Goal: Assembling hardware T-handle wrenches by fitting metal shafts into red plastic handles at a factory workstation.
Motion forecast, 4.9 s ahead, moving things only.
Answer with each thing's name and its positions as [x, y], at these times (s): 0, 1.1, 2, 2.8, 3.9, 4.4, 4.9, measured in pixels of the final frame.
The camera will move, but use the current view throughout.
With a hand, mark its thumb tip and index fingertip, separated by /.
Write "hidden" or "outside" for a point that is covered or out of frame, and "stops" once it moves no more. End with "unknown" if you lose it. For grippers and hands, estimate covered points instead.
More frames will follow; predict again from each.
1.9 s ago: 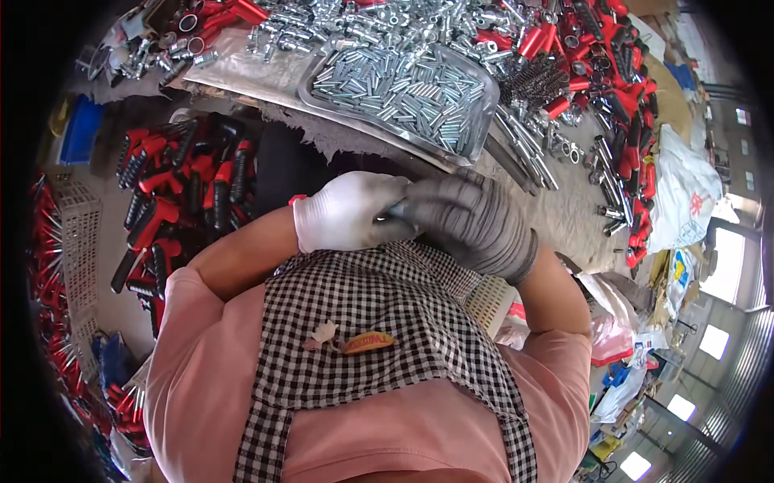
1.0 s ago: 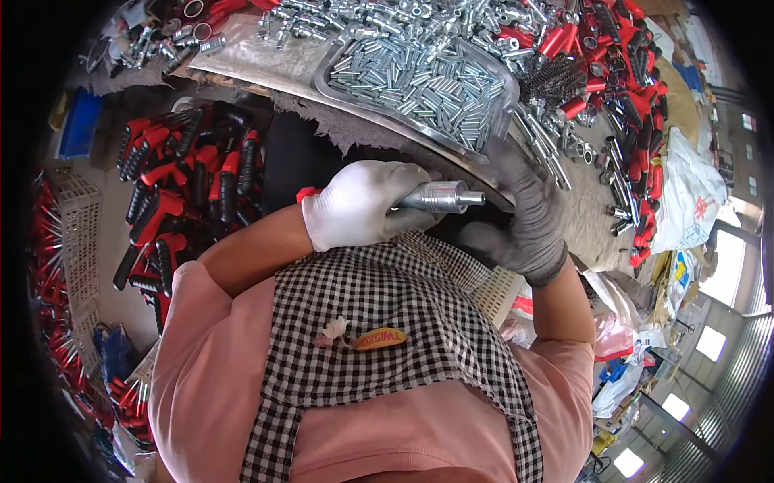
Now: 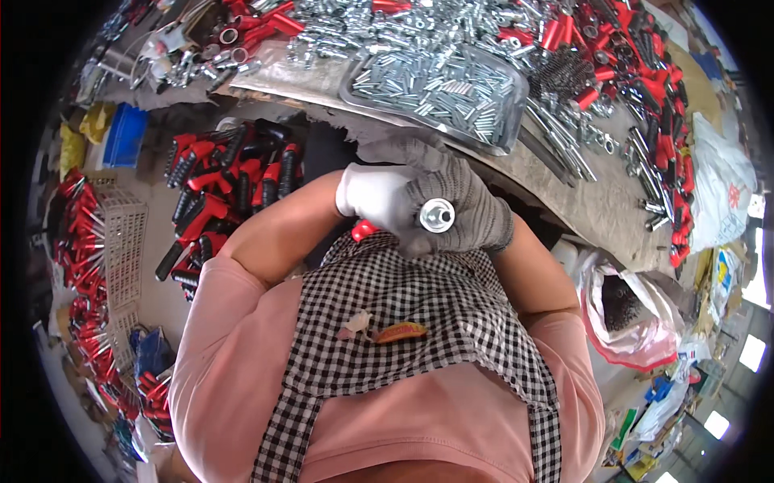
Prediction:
steel barrel with red sleeve: [428, 216] [439, 191] hidden hidden [421, 199] [413, 187] [406, 194]
red and black pistol-grip handle: [363, 229] [473, 235] hidden hidden [486, 239] [493, 254] [487, 259]
left hand: [441, 222]/[469, 178] [461, 198]/[469, 202] [450, 204]/[460, 205] [440, 219]/[435, 209] [437, 217]/[432, 200] [434, 211]/[424, 201] [418, 206]/[415, 199]
right hand: [399, 253]/[393, 210] [474, 222]/[470, 216] [436, 181]/[434, 179] [427, 166]/[419, 164] [481, 225]/[465, 223] [478, 249]/[468, 228] [470, 256]/[465, 230]

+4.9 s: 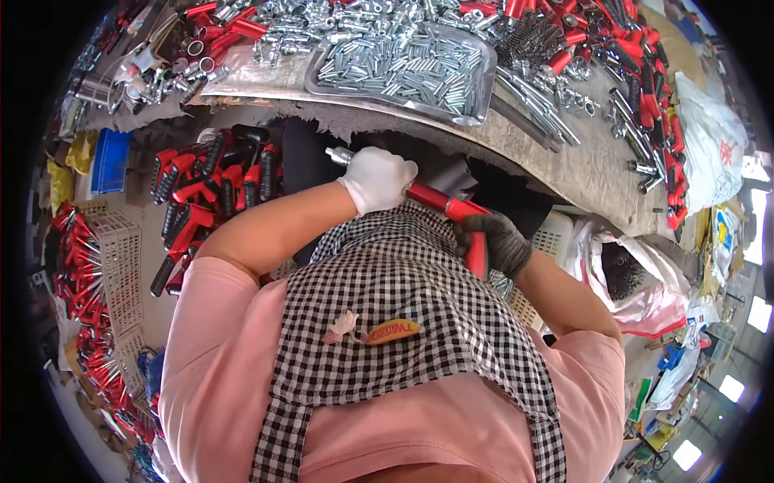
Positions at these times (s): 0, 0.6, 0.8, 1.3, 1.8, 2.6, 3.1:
steel barrel with red sleeve: [387, 179] [391, 208] [388, 209] [406, 204] [428, 192] [416, 127] [421, 126]
red and black pistol-grip handle: [475, 235] [471, 236] [482, 228] [489, 229] [560, 219] [598, 158] [598, 158]
left hand: [401, 190]/[397, 183] [399, 226]/[389, 218] [395, 235]/[386, 225] [418, 221]/[406, 208] [446, 206]/[433, 193] [443, 143]/[430, 143] [441, 147]/[424, 144]
right hand: [459, 235]/[451, 209] [468, 238]/[448, 217] [476, 236]/[453, 220] [484, 238]/[467, 201] [541, 246]/[535, 193] [626, 126]/[638, 123] [628, 125]/[634, 117]

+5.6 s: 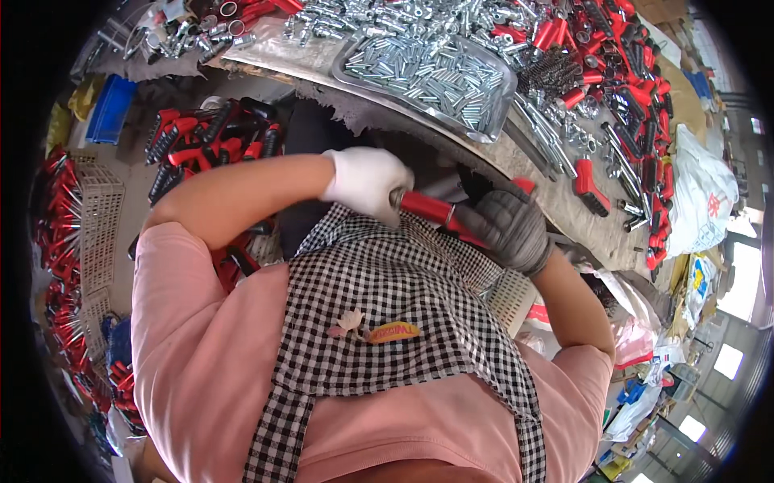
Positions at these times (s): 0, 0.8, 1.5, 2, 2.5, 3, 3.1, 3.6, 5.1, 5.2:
steel barrel with red sleeve: [399, 198] [405, 201] [415, 180] [424, 193] [432, 201] [430, 198] [433, 198] hidden [412, 183] [405, 176]
red and black pistol-grip handle: [486, 220] [477, 234] [461, 222] [451, 232] [450, 236] [447, 234] [450, 236] hidden [490, 241] [489, 241]
left hand: [392, 215]/[388, 205] [404, 221]/[401, 207] [426, 190]/[420, 166] [436, 226]/[432, 224] [435, 221]/[431, 219] [435, 219]/[430, 217] [438, 219]/[431, 217] [426, 179]/[433, 183] [374, 129]/[402, 146] [367, 128]/[386, 136]
right hand: [467, 225]/[464, 198] [467, 239]/[461, 213] [456, 213]/[443, 209] [443, 214]/[440, 219] [438, 218]/[438, 213] [441, 213]/[441, 203] [441, 217]/[443, 204] [423, 163]/[426, 154] [486, 252]/[463, 224] [475, 252]/[462, 214]

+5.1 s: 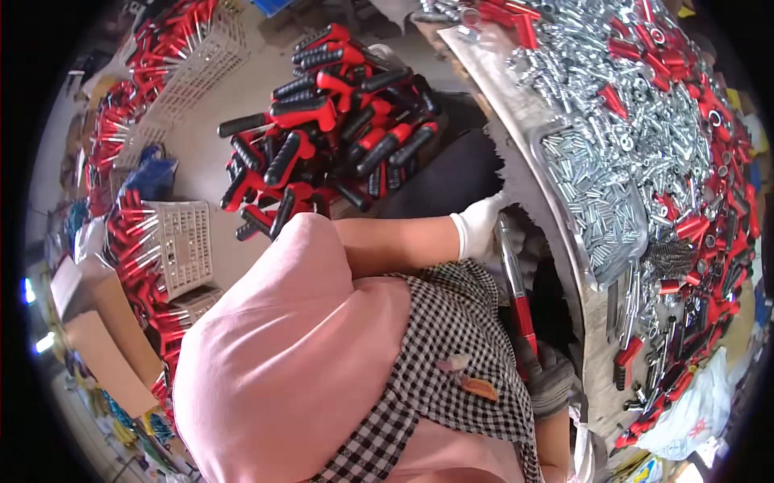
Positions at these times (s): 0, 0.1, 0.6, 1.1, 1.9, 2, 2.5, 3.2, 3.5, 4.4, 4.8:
steel barrel with red sleeve: [512, 268] [514, 263] [419, 179] hidden hidden hidden hidden hidden hidden hidden hidden
red and black pistol-grip handle: [531, 354] [532, 355] [527, 290] [325, 188] [285, 137] [299, 130] [311, 123] hidden hidden hidden hidden
steel shaft: hidden hidden hidden hidden hidden hidden hidden [625, 313] [648, 333] [632, 304] [602, 295]
left hand: [514, 200]/[524, 230] [514, 200]/[523, 218] [362, 148]/[409, 156] [299, 154]/[339, 153] [282, 169]/[272, 151] [292, 152]/[275, 118] [306, 115]/[306, 90] [527, 189]/[553, 178] [593, 266]/[607, 265] [705, 230]/[706, 226] [706, 64]/[703, 48]
right hand: [522, 361]/[526, 331] [517, 357]/[533, 326] [519, 278]/[510, 241] [325, 205]/[306, 160] [432, 262]/[433, 222] [439, 265]/[444, 225] [471, 284]/[487, 255] [612, 328]/[629, 320] [663, 368]/[667, 357] [617, 303]/[631, 297] [587, 291]/[600, 280]

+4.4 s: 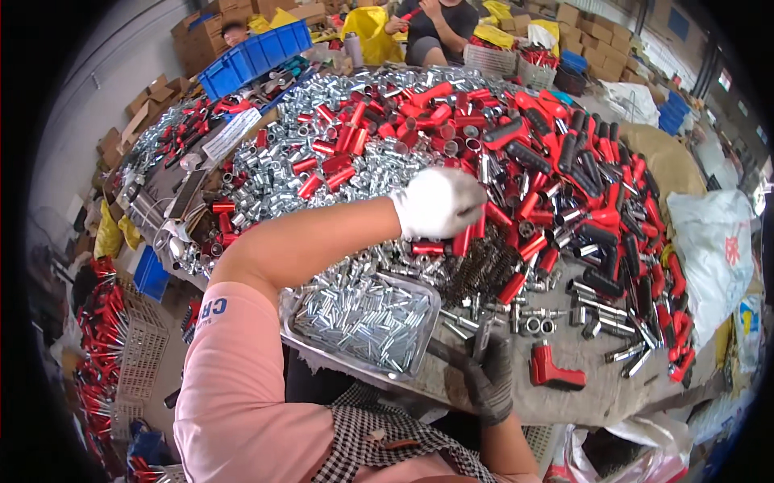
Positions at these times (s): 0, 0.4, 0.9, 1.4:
steel shaft: [481, 342] [475, 351] [473, 339] [492, 329]
short steel sleeve fitting: hidden hidden [376, 68] [374, 194]
left hand: [476, 212]/[473, 208] [396, 78]/[388, 67] [378, 73]/[371, 72] [373, 203]/[374, 188]
right hand: [463, 358]/[475, 339] [460, 361]/[456, 346] [462, 364]/[466, 338] [476, 354]/[487, 323]

